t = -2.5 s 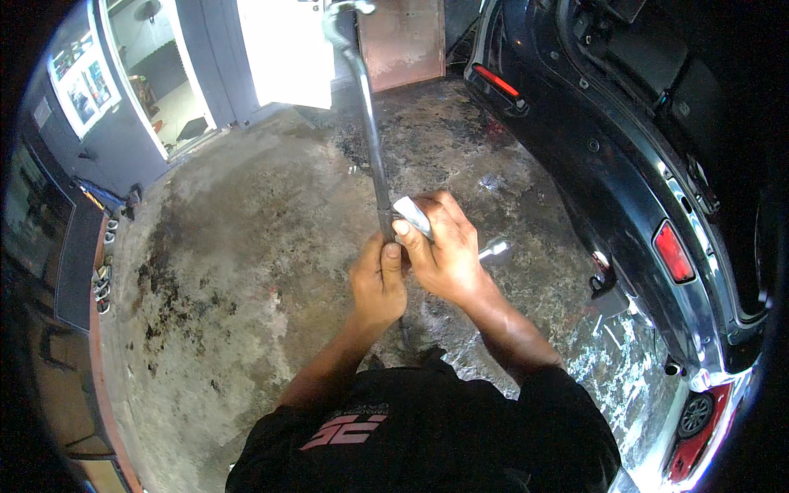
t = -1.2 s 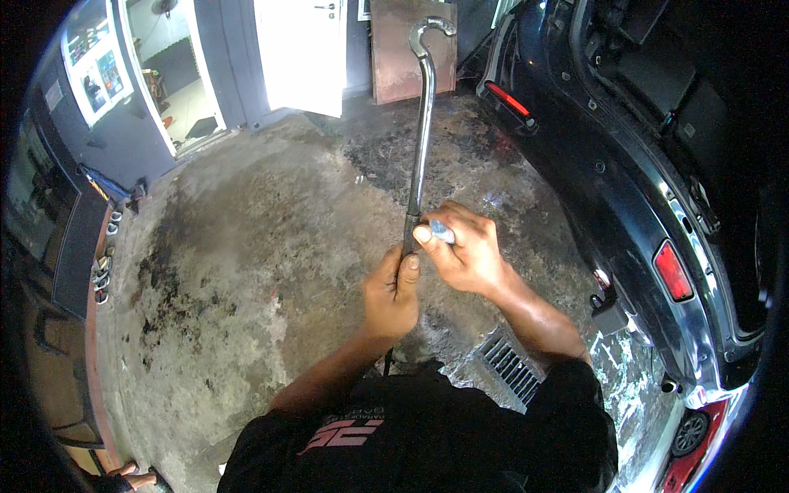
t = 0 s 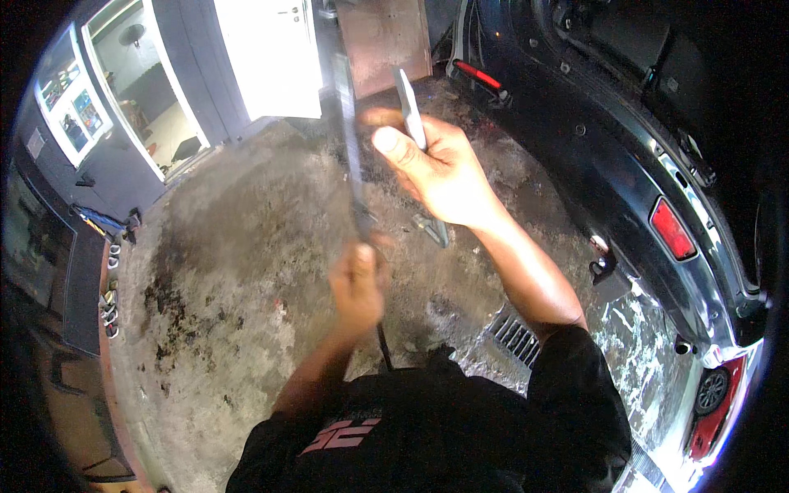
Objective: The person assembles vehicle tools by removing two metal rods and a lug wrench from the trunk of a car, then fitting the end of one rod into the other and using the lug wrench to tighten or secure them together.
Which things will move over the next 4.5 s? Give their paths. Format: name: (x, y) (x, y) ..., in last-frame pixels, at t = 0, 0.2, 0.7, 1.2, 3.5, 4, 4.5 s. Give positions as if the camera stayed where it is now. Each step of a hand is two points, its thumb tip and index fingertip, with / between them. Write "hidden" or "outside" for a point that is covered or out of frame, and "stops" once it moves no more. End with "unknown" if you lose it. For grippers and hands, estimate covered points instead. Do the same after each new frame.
long dark jointed metal rod with hook end: (361, 216) (283, 241) (282, 233) (376, 231) (684, 386) (702, 362) (716, 317)
silver L-shaped lug wrench: (422, 154) (435, 236) (427, 321) (464, 377) hidden hidden hidden
left hand: (357, 246)/(378, 241) (228, 184)/(261, 172) (193, 143)/(216, 131) (309, 112)/(339, 111) (705, 226)/(701, 246) (715, 229)/(708, 250) (715, 231)/(710, 247)
right hand: (377, 141)/(367, 147) (398, 236)/(393, 230) (402, 334)/(397, 323) (446, 379)/(452, 375) unknown

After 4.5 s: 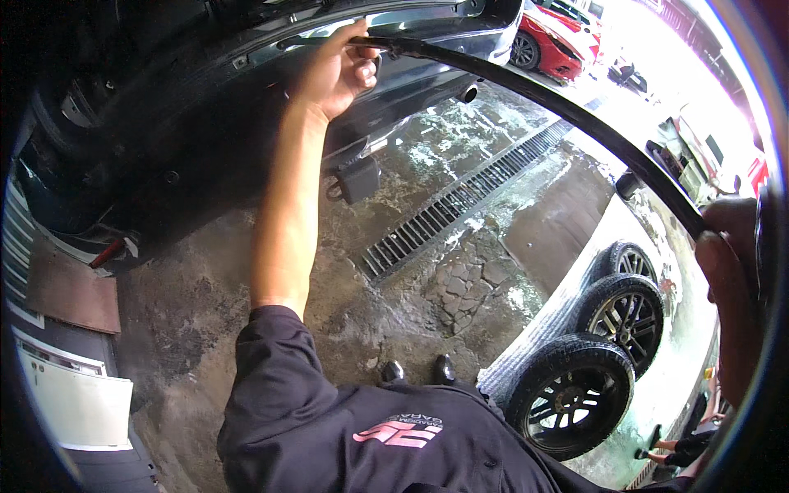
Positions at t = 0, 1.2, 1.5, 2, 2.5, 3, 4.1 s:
long dark jointed metal rod with hook end: (469, 64) (417, 73) (413, 87) (407, 83) (332, 64) (349, 65) (332, 63)
silver L-shaped lug wrench: hidden (580, 124) (604, 159) (558, 157) (443, 105) (447, 108) (443, 96)
left hand: (361, 24)/(376, 39) (356, 38)/(348, 58) (346, 40)/(340, 61) (324, 33)/(344, 47) (305, 34)/(323, 46) (320, 37)/(333, 50) (304, 55)/(292, 41)

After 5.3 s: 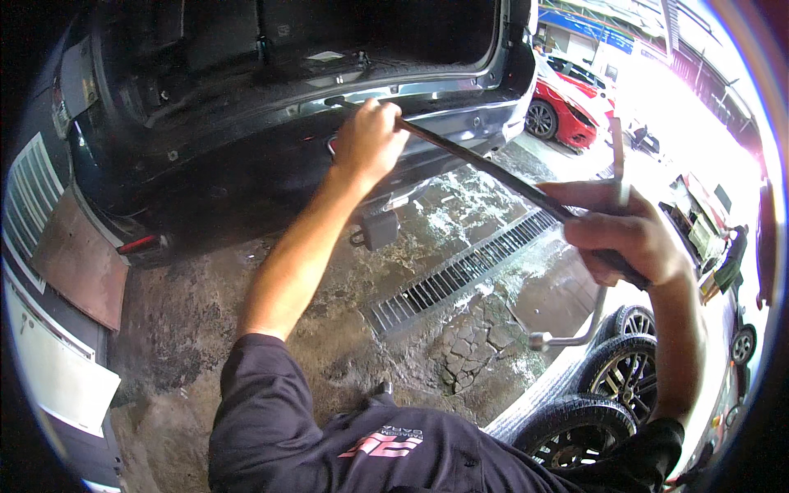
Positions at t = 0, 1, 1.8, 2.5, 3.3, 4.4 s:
long dark jointed metal rod with hook end: (444, 144) (431, 118) (430, 127) (418, 119) (450, 98) (449, 105)
silver L-shaped lug wrench: (615, 228) (610, 190) (597, 188) (599, 170) (643, 133) (686, 221)
left hand: (402, 127)/(395, 116) (398, 105)/(387, 96) (394, 107)/(385, 102) (382, 110)/(377, 103) (401, 103)/(393, 98) (439, 111)/(430, 103)
right hand: (576, 226)/(550, 197) (555, 184)/(536, 163) (546, 206)/(524, 170) (557, 209)/(536, 158) (580, 137)/(561, 121) (680, 205)/(666, 165)

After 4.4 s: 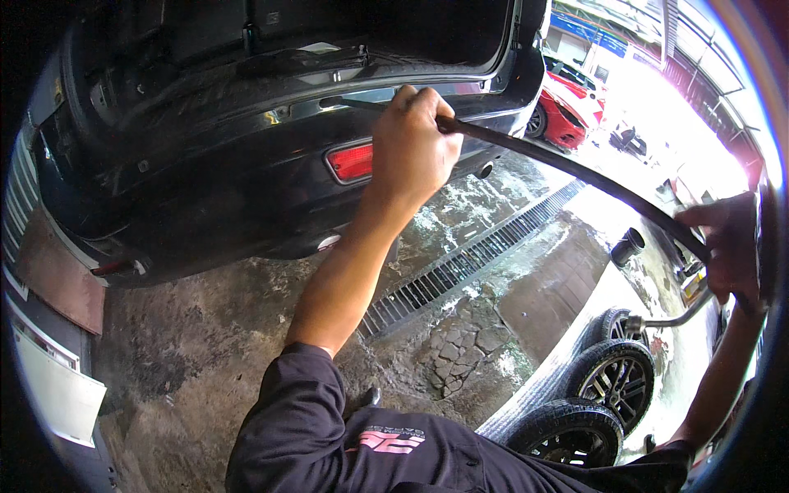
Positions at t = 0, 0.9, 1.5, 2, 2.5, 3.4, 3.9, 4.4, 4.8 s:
long dark jointed metal rod with hook end: (499, 139) (432, 164) (468, 128) (474, 137) (423, 116) stops
silver L-shaped lug wrench: (709, 290) (621, 254) (676, 206) (666, 236) (659, 286) (536, 345) (505, 295) (457, 293) (415, 305)
left hand: (462, 129)/(454, 120) (381, 122)/(379, 116) (396, 110)/(388, 102) (400, 116)/(395, 105) (367, 153)/(358, 141) (683, 438)/(684, 447) (506, 288)/(498, 289) (462, 309)/(459, 323) (421, 323)/(426, 329)
right hand: (709, 278)/(699, 227) (568, 282)/(549, 237) (621, 224)/(596, 165) (631, 207)/(596, 195) (672, 215)/(631, 225) (540, 313)/(520, 318) (513, 278)/(484, 286) (465, 263)/(447, 276) (411, 280)/(399, 282)

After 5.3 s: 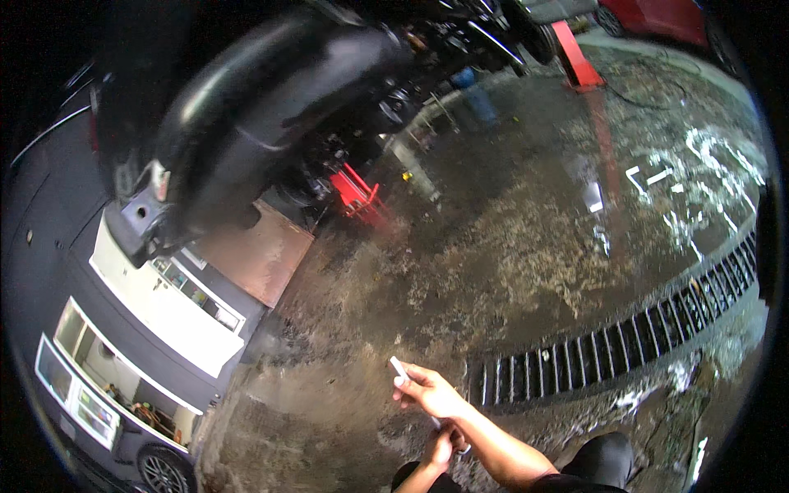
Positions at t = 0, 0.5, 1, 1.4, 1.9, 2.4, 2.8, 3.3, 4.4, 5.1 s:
long dark jointed metal rod with hook end: (49, 129) (49, 129) (49, 129) (49, 129) (49, 129) (49, 129) (49, 129) (49, 129) (29, 177) (53, 204)
silver L-shaped lug wrench: (423, 404) (425, 397) (422, 422) (423, 421) (441, 410) (428, 394) (411, 472) hidden (165, 3) (147, 3)
left hand: (455, 418)/(459, 431) (457, 417)/(457, 428) (443, 430)/(444, 444) (424, 416)/(445, 425) (452, 405)/(468, 410) (441, 393)/(462, 397) outside unknown
right hand: (400, 378)/(394, 364) (415, 411)/(426, 415) (443, 424)/(447, 422) (538, 390)/(536, 385) (546, 417)/(541, 406) (484, 443)/(477, 426) outside unknown

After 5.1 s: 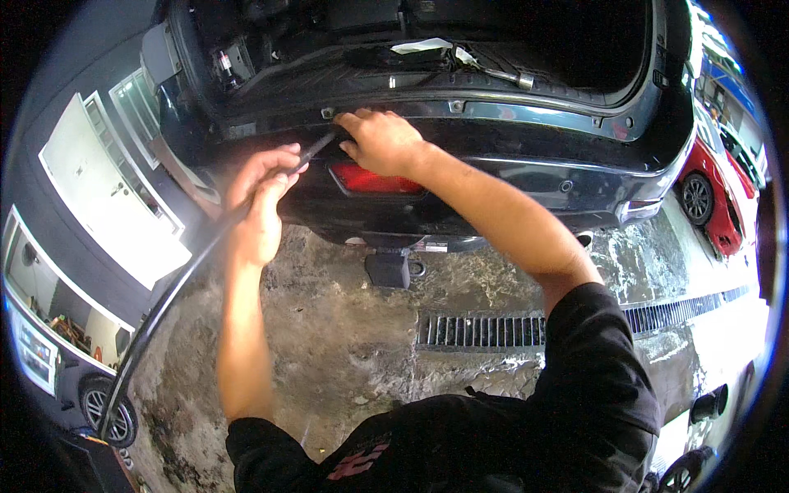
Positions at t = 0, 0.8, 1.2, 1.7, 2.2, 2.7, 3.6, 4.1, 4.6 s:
long dark jointed metal rod with hook end: (247, 203) (237, 185) (216, 181) (203, 175) (247, 180) (262, 176) (253, 172) (247, 168) (244, 188)
left hand: (275, 176)/(290, 159) (256, 160)/(275, 156) (228, 154)/(249, 146) (287, 127)/(290, 124) (302, 148)/(304, 137) (297, 158)/(300, 147) (285, 149)/(293, 138) (298, 140)/(305, 129) (306, 144)/(308, 133)
right hand: (346, 144)/(345, 123) (332, 208)/(332, 172) (354, 203)/(353, 186) (359, 207)/(357, 195) (356, 211)/(356, 200) (356, 211)/(357, 200) (354, 214)/(352, 203) (350, 215)/(351, 203) (263, 268)/(242, 203)

